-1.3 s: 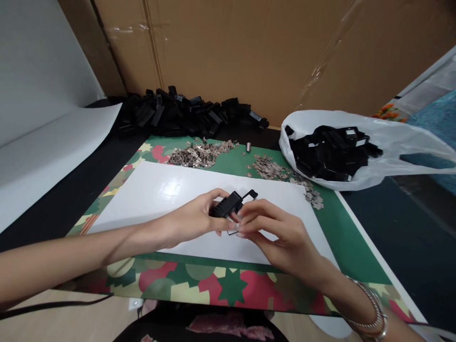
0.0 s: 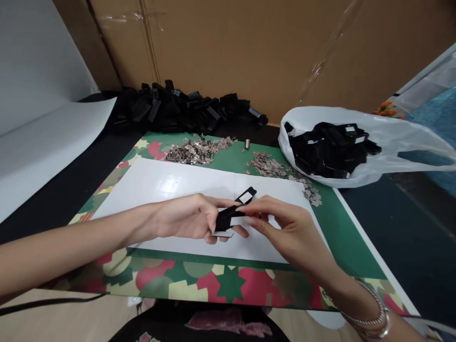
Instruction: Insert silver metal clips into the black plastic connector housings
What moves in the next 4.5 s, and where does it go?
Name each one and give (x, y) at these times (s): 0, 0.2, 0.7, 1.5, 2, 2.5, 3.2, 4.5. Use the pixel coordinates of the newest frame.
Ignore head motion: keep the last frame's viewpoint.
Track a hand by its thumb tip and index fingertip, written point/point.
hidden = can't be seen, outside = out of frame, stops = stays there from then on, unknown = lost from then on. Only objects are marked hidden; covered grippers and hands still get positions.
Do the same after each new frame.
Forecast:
black plastic connector housing: (227, 219) (230, 223) (228, 227) (232, 226) (213, 217) stops
black plastic connector housing: hidden hidden hidden hidden hidden hidden (242, 198) (232, 210)
small white rectangular plate: (243, 212) (236, 228) (237, 233) (235, 229) hidden hidden hidden hidden
small white rectangular plate: (222, 234) (222, 241) (223, 244) (216, 239) (175, 209) hidden hidden (232, 211)
left hand: (217, 232)/(252, 212) (218, 235)/(253, 216) (231, 238)/(254, 219) (239, 237)/(249, 226) (199, 200)/(206, 191) (189, 195)/(196, 199) (232, 195)/(232, 198) (238, 199)/(239, 215)
right hand: (247, 219)/(239, 214) (245, 223)/(252, 208) (245, 228)/(255, 210) (236, 234)/(233, 215) (234, 160)/(232, 166) (199, 126)/(199, 120) (238, 210)/(235, 199) (226, 233)/(221, 205)

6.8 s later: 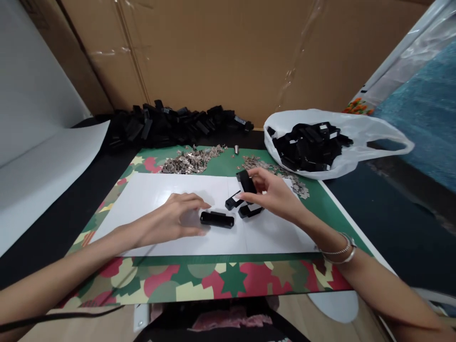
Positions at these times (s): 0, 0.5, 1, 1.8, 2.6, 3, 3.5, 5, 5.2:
black plastic connector housing: (217, 219) (220, 228) (224, 224) (226, 222) (221, 215) (217, 230) (208, 235) (233, 223) (230, 215)
black plastic connector housing: (247, 185) (215, 186) stops
silver metal clip: hidden hidden hidden (264, 203) (237, 219) (221, 204) (205, 209) hidden hidden
left hand: (208, 232)/(213, 212) (207, 231)/(215, 226) (210, 230)/(220, 221) (209, 233)/(222, 218) (210, 212)/(218, 204) (207, 211)/(220, 208) (205, 211)/(218, 207) (251, 220)/(256, 232) (251, 207)/(257, 219)
right hand: (238, 196)/(243, 181) (242, 170)/(233, 173) (270, 172)/(272, 171) (264, 201)/(269, 204) (246, 219)/(241, 216) (224, 203)/(224, 207) (212, 206)/(207, 212) (300, 177)/(286, 187) (293, 175)/(280, 193)

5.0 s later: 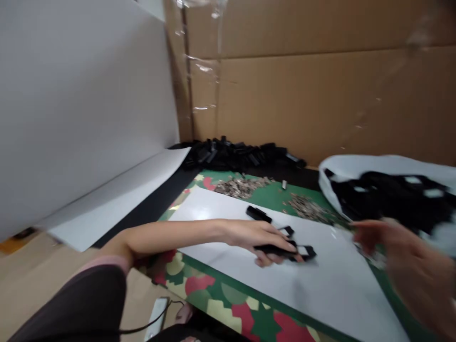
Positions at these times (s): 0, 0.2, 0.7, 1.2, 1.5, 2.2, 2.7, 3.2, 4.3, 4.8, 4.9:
black plastic connector housing: (278, 250) (277, 240) (283, 253) (287, 256) (288, 255) (287, 270) (287, 259) (287, 255) (289, 244) (284, 231) (282, 230)
silver metal clip: hidden hidden (298, 252) (302, 257) (304, 260) (303, 279) (300, 265) (299, 258) hidden hidden hidden
left hand: (299, 253)/(302, 268) (300, 240)/(305, 256) (305, 253)/(299, 256) (307, 254)/(295, 263) (307, 256)/(294, 261) (291, 280)/(283, 272) (293, 268)/(286, 262) (291, 262)/(288, 256) (294, 245)/(284, 238) (289, 240)/(289, 228) (288, 241)/(289, 227)
right hand: (369, 228)/(348, 235) (359, 223)/(339, 239) (306, 275)/(293, 245) (304, 268)/(295, 249) (299, 272)/(298, 249) (309, 293)/(310, 280) (305, 268)/(313, 269) (306, 260)/(310, 266) (281, 185)/(283, 182) (286, 186)/(286, 188) (295, 192)/(297, 196)

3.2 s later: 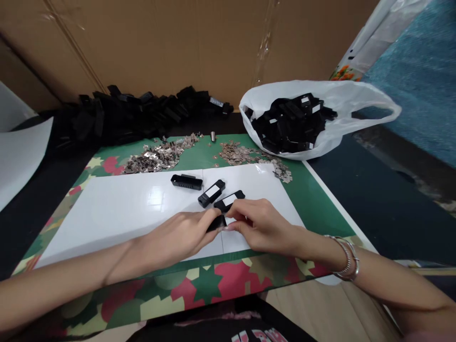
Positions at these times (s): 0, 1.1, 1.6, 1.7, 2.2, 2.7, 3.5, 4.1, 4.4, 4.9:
black plastic connector housing: (214, 224) (205, 220) (201, 205) (200, 204) (197, 199) (189, 185) (197, 197) (203, 204) (207, 209) (203, 198)
black plastic connector housing: (229, 200) (229, 200) (229, 200) (229, 200) (229, 200) (242, 194) (261, 183) hidden hidden hidden
left hand: (218, 229)/(218, 221) (208, 221)/(201, 213) (206, 214)/(207, 198) (206, 215)/(207, 197) (203, 209)/(205, 188) (193, 191)/(192, 180) (202, 206)/(203, 186) (207, 213)/(211, 194) (210, 217)/(214, 199) (204, 200)/(207, 191)
right hand: (229, 221)/(233, 225) (205, 146)/(207, 141) (207, 146)/(208, 148) (214, 151)/(217, 154) (232, 192)/(227, 193) (230, 198)/(224, 201) (229, 197)/(228, 201) (223, 200)/(226, 189) (223, 202)/(227, 188) (220, 205)/(215, 195)

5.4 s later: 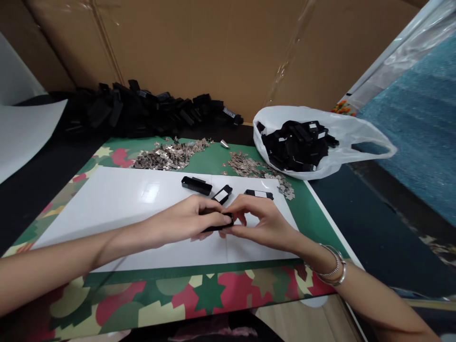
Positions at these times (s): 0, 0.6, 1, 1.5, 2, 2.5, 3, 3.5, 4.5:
black plastic connector housing: (217, 222) (216, 228) (217, 226) (213, 219) (215, 222) (217, 216) (218, 215) (292, 134) hidden
left hand: (236, 219)/(233, 231) (238, 226)/(225, 238) (234, 226)/(223, 237) (222, 224)/(219, 208) (218, 226)/(219, 213) (218, 221)/(220, 209) (221, 219)/(222, 208) (215, 194)/(211, 178) (218, 210)/(218, 196)
right hand: (225, 232)/(224, 218) (225, 238)/(224, 225) (226, 236)/(226, 224) (228, 237)/(234, 188) (231, 237)/(241, 176) (236, 214)/(247, 186) (236, 209)/(247, 202) (300, 143)/(313, 127) (239, 167)/(243, 164)

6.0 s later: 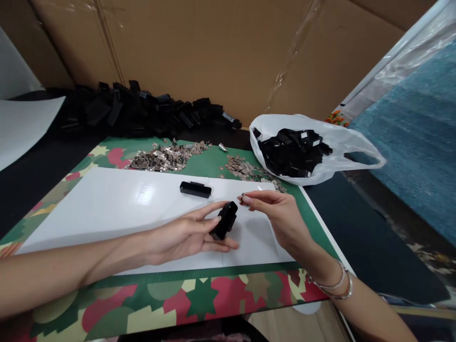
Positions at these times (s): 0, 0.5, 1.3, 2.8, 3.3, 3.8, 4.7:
black plastic connector housing: (224, 220) (224, 220) (221, 216) (213, 235) stops
silver metal clip: (241, 199) (232, 199) hidden (227, 234) (228, 231) (229, 234) (230, 230)
left hand: (221, 218)/(234, 201) (221, 218)/(231, 205) (216, 215)/(232, 205) (232, 230)/(233, 227) (231, 229)/(233, 230) (229, 233)/(226, 197) (223, 234)/(228, 206)
right hand: (245, 200)/(244, 196) (237, 203)/(236, 197) (238, 215)/(234, 183) (227, 238)/(231, 201) (229, 236)/(232, 196) (229, 247)/(240, 179) (230, 233)/(241, 183)

